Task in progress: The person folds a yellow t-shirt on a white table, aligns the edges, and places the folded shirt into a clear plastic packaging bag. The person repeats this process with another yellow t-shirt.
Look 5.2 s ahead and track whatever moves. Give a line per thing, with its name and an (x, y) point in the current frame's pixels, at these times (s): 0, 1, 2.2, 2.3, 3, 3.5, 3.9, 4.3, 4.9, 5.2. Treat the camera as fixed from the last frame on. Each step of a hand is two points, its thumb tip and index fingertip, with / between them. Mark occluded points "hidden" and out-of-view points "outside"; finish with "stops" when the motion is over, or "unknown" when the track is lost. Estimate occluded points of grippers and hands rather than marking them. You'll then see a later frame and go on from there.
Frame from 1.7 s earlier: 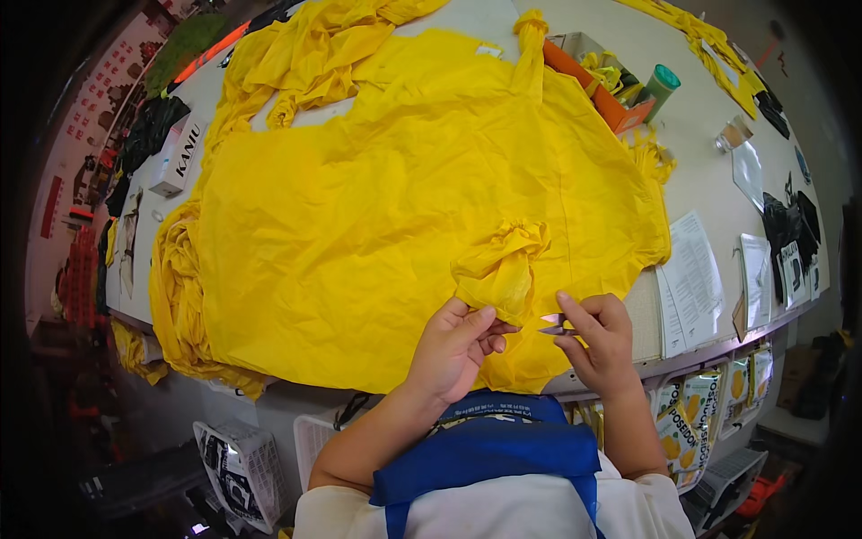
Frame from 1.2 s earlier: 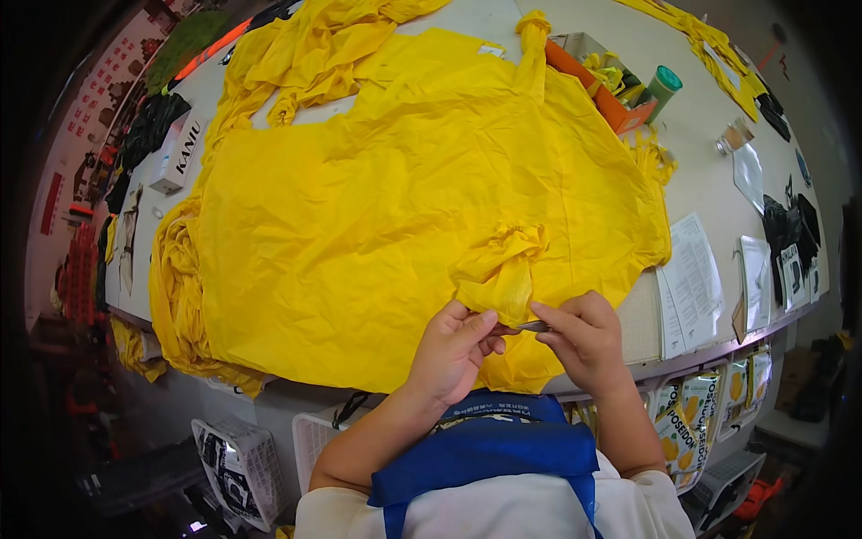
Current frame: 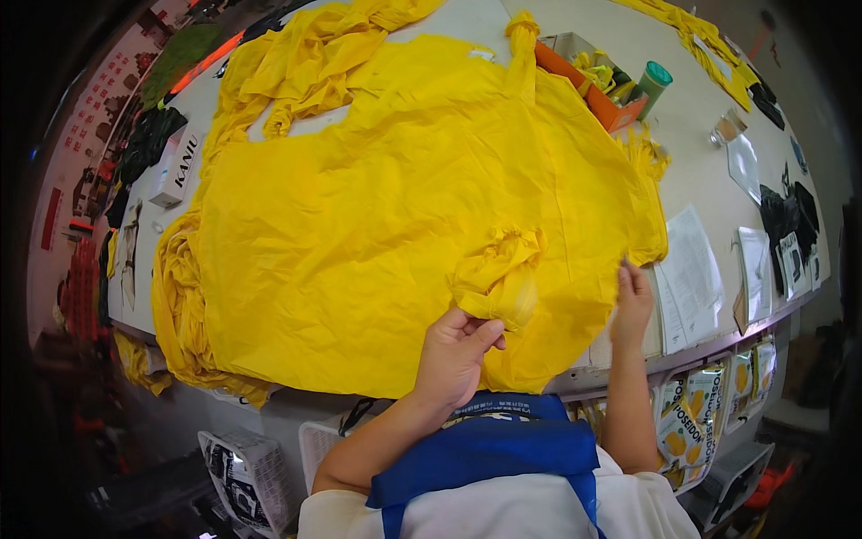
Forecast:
yellow long-sleeved shirt: (418, 232) (382, 252) (380, 258) (378, 253) (383, 256) (380, 263) (373, 266) (361, 288) (408, 230) (408, 231)
left hand: (498, 324)/(498, 304) (469, 379)/(457, 322) (308, 350)/(305, 350) (284, 336)/(288, 334) (299, 353)/(306, 348) (307, 337)/(293, 317) (257, 370)/(257, 369) (225, 389)/(221, 375) (438, 294)/(450, 266) (466, 287)/(473, 287)
right hand: (621, 273)/(618, 266) (509, 355)/(469, 328) (517, 317)/(533, 280) (516, 324)/(534, 290) (527, 381)/(535, 356) (533, 386)/(513, 367) (556, 379)/(537, 368) (605, 360)/(599, 344) (556, 207)/(566, 194) (616, 252)/(626, 260)

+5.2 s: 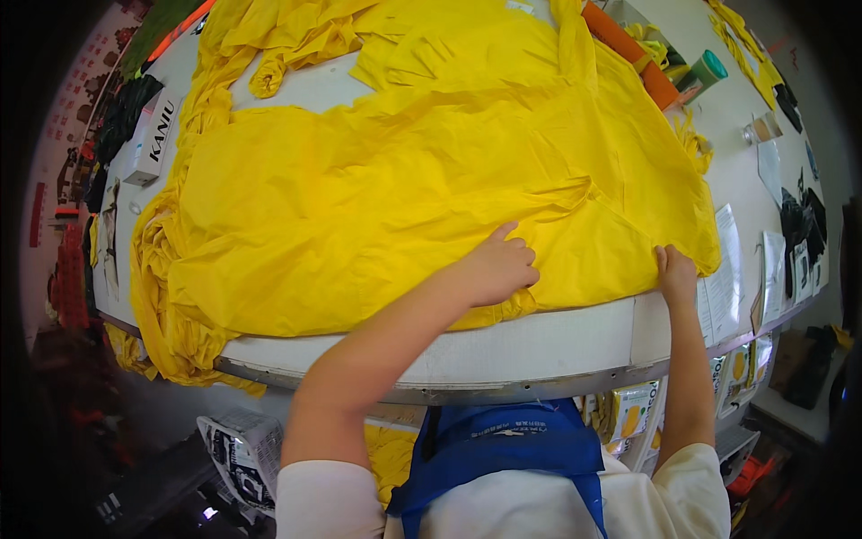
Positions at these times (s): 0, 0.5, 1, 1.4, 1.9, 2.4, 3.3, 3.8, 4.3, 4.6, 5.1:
yellow long-sleeved shirt: (438, 209) (453, 208) (459, 208) (484, 207) (500, 207) (485, 264) (426, 291) (433, 271) (470, 278) (473, 284) (430, 253)
crumpled bundle of yellow garments: (158, 263) (158, 263) (158, 263) (158, 263) (158, 263) (158, 263) (158, 263) (158, 263) (200, 224) (192, 225) (191, 211)
left hand: (516, 285)/(522, 284) (515, 322)/(521, 321) (436, 328)/(440, 323) (450, 316)/(452, 304) (467, 328)/(475, 308) (548, 388)/(560, 358) (265, 378)/(262, 374) (270, 242)/(270, 235) (269, 218)/(260, 205) (230, 206)/(228, 202) (271, 257)/(274, 246)
right hand: (662, 248)/(668, 257) (664, 232)/(671, 245) (666, 235)/(674, 248) (690, 240)/(700, 235) (744, 255)/(744, 245) (697, 296)/(713, 277) (650, 293)/(670, 273) unknown

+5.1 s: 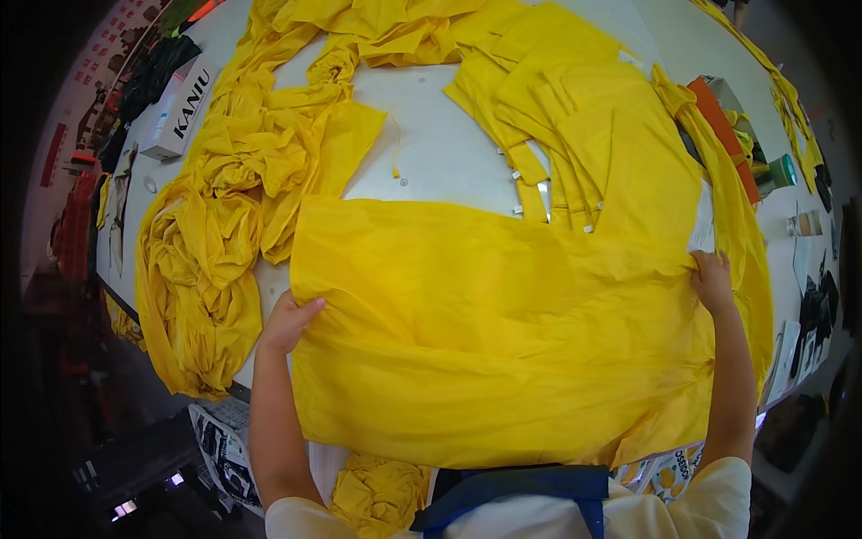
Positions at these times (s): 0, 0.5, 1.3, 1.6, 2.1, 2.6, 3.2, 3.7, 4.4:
yellow long-sleeved shirt: (512, 330) (520, 311) (611, 312) (682, 311) (622, 310) (630, 322) (579, 314) (608, 324) (654, 333)
left hand: (318, 300)/(320, 285) (290, 251)/(280, 242) (635, 256)/(648, 212) (776, 214)/(760, 171) (570, 253)/(576, 262) (709, 242)/(696, 232) (521, 274)/(506, 263) (624, 354)/(631, 333) (650, 383)/(656, 381)
right hand: (705, 275)/(698, 251) (705, 255)/(708, 255) (736, 185)/(740, 185) (702, 337)/(714, 325) (699, 326)/(701, 303) (731, 340)/(732, 327) (626, 321)/(624, 297) (655, 376)/(640, 344) (725, 410)/(735, 405)

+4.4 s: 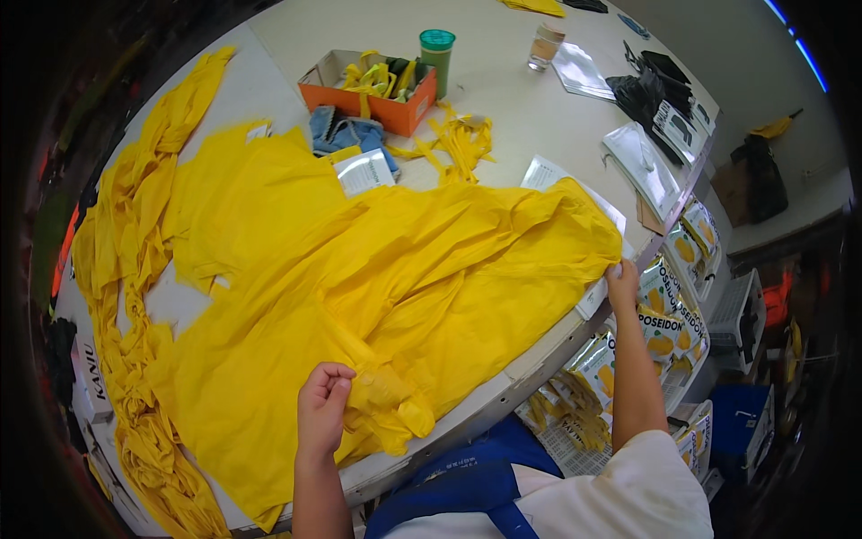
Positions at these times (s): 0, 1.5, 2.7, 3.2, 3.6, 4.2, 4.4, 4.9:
yellow long-sleeved shirt: (384, 317) (365, 324) (304, 386) (303, 388) (301, 390) (305, 388) (306, 385) (308, 381)
small thread snips: hidden (532, 276) (423, 393) (441, 405) (430, 418) (423, 405) (418, 412) (426, 405)
left hand: (347, 379)/(350, 374) (374, 389)/(374, 378) (383, 430)/(391, 413) (379, 436)/(386, 414) (403, 441)/(395, 421) (392, 441)/(388, 415) stops
right hand: (611, 270)/(620, 255) (543, 287)/(545, 281) (430, 409)/(410, 387) (437, 418)/(420, 399) (418, 420)/(414, 415) (433, 415)/(419, 391) (430, 420)/(413, 396) (436, 409)/(424, 392)

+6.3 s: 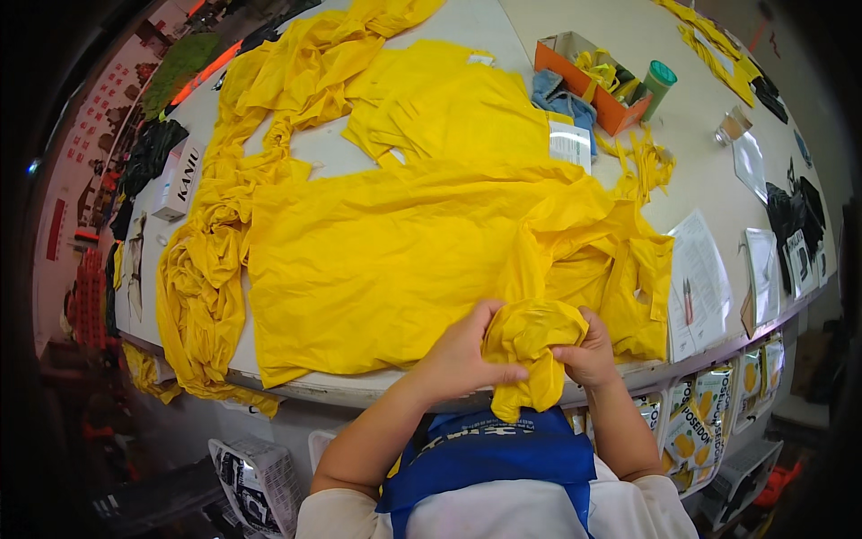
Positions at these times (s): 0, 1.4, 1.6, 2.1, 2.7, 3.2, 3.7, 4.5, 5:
yellow long-sleeved shirt: (444, 263) (464, 263) (447, 260) (432, 258) (431, 251) (439, 257) (440, 250) (490, 305) (460, 305)
left hand: (516, 358)/(515, 320) (363, 244)/(364, 220) (366, 247)/(370, 227) (357, 236)/(350, 223) (332, 212)/(333, 215) (358, 191)/(355, 195) (346, 195)/(344, 191) (404, 336)/(397, 301) (383, 331)/(361, 305)
right hand: (543, 349)/(553, 327) (626, 264)/(620, 250) (575, 197)/(573, 186) (584, 184)/(588, 182) (583, 184)/(587, 183) (583, 185)/(587, 183) (606, 194)/(604, 181) (668, 282)/(664, 263) (631, 306)/(626, 260)

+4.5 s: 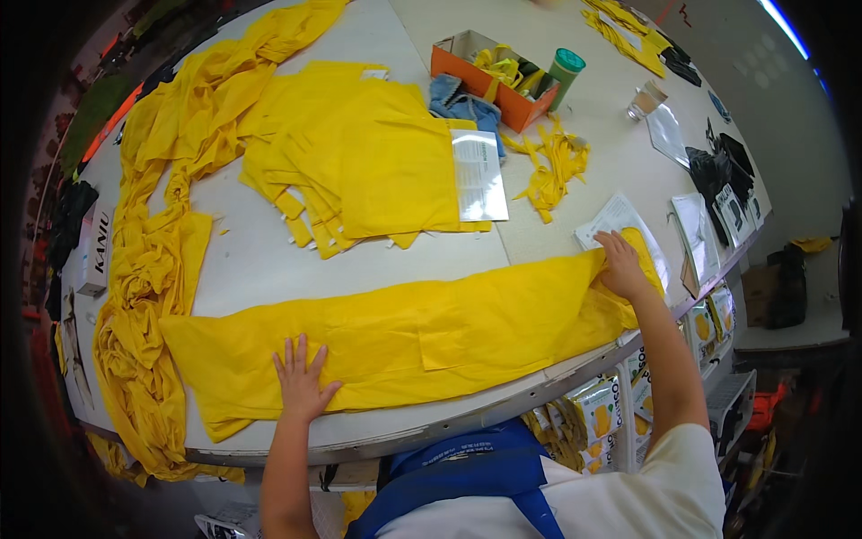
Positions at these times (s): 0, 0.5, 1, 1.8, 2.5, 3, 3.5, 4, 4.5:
yellow long-sleeved shirt: (418, 337) (387, 344) (346, 352) (318, 359) (323, 361) (341, 364) (300, 382) (259, 422) (324, 374)
left hand: (339, 385)/(323, 351) (317, 384)/(288, 364) (218, 407)/(217, 398) (207, 433)/(207, 427) (202, 392)/(187, 400) (216, 416)/(206, 418) (197, 443)/(191, 423) (198, 466)/(182, 448) (212, 423)/(216, 421)
right hand: (600, 271)/(591, 254) (566, 304)/(551, 261) (486, 372)/(457, 363) (493, 367)/(470, 355) (482, 372)/(466, 352) (452, 312)/(458, 281) (383, 334)/(378, 295) (195, 435)/(195, 423) (246, 366)/(232, 337)

